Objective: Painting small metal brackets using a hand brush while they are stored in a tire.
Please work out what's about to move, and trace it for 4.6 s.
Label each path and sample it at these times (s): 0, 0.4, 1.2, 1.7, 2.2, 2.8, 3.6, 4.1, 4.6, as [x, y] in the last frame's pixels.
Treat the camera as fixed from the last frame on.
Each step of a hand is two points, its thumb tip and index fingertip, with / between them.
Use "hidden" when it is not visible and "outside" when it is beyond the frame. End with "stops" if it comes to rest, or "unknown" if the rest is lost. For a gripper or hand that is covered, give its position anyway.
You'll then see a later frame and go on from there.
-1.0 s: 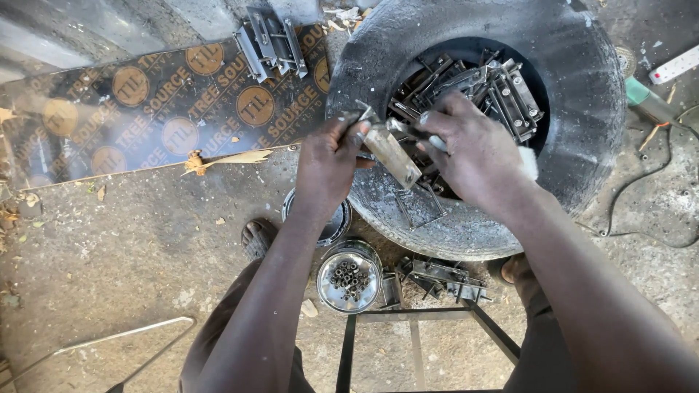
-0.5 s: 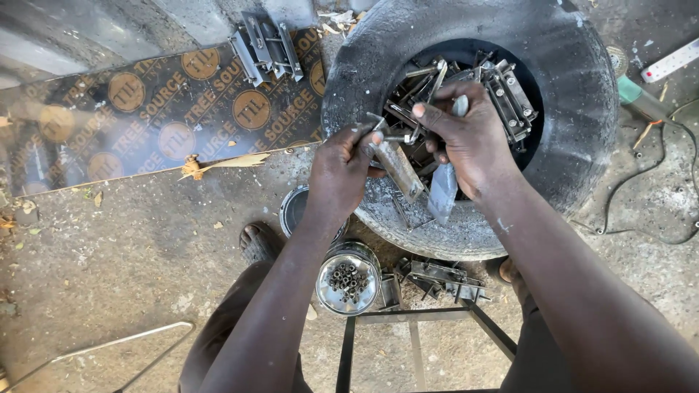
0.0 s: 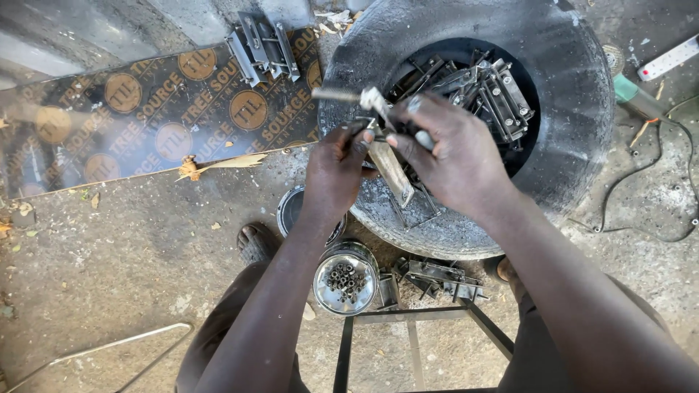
metal angle bracket with holes: [389, 171] [365, 133] [388, 155] [389, 157] [376, 143] [369, 150] [367, 137] [359, 126] hidden
metal strip with two long bolts: [380, 108] [401, 177] [426, 182] [416, 178] [409, 164] [402, 162] [398, 161] [392, 149] [390, 154]
paint brush: [442, 153] [428, 154] [449, 193] [478, 161] [464, 156] [460, 152] [452, 153] [450, 159] [450, 173]
left hand: [370, 140]/[377, 139] [336, 119]/[346, 112] [382, 134]/[378, 125] [368, 128]/[380, 127] [354, 128]/[369, 135] [350, 124]/[365, 132] [348, 125]/[362, 124] [363, 127]/[368, 127] [369, 131]/[367, 140]
right hand: [395, 138]/[393, 124] [397, 160]/[400, 148] [415, 145]/[405, 148] [403, 150]/[404, 149] [393, 144]/[394, 135] [386, 146]/[389, 134] [382, 144]/[385, 134] [380, 145]/[387, 139] [386, 163]/[391, 158]

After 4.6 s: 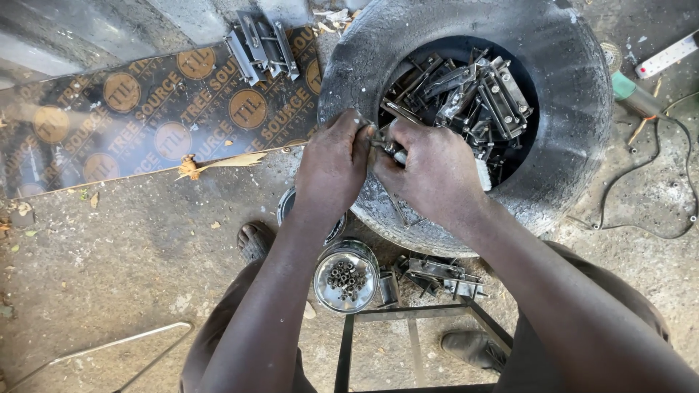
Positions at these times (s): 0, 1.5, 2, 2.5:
metal angle bracket with holes: hidden [367, 138] [386, 118] [389, 109]
metal strip with two long bolts: [388, 150] [436, 179] [448, 176] [446, 172]
paint brush: [448, 168] [461, 180] [470, 177] [468, 177]
left hand: [367, 126]/[365, 136] [302, 94]/[319, 108] [318, 113]/[334, 101] [321, 112]/[335, 101]
right hand: [384, 159]/[389, 154] [403, 160]/[413, 151] [421, 146]/[427, 141] [423, 140]/[430, 136]

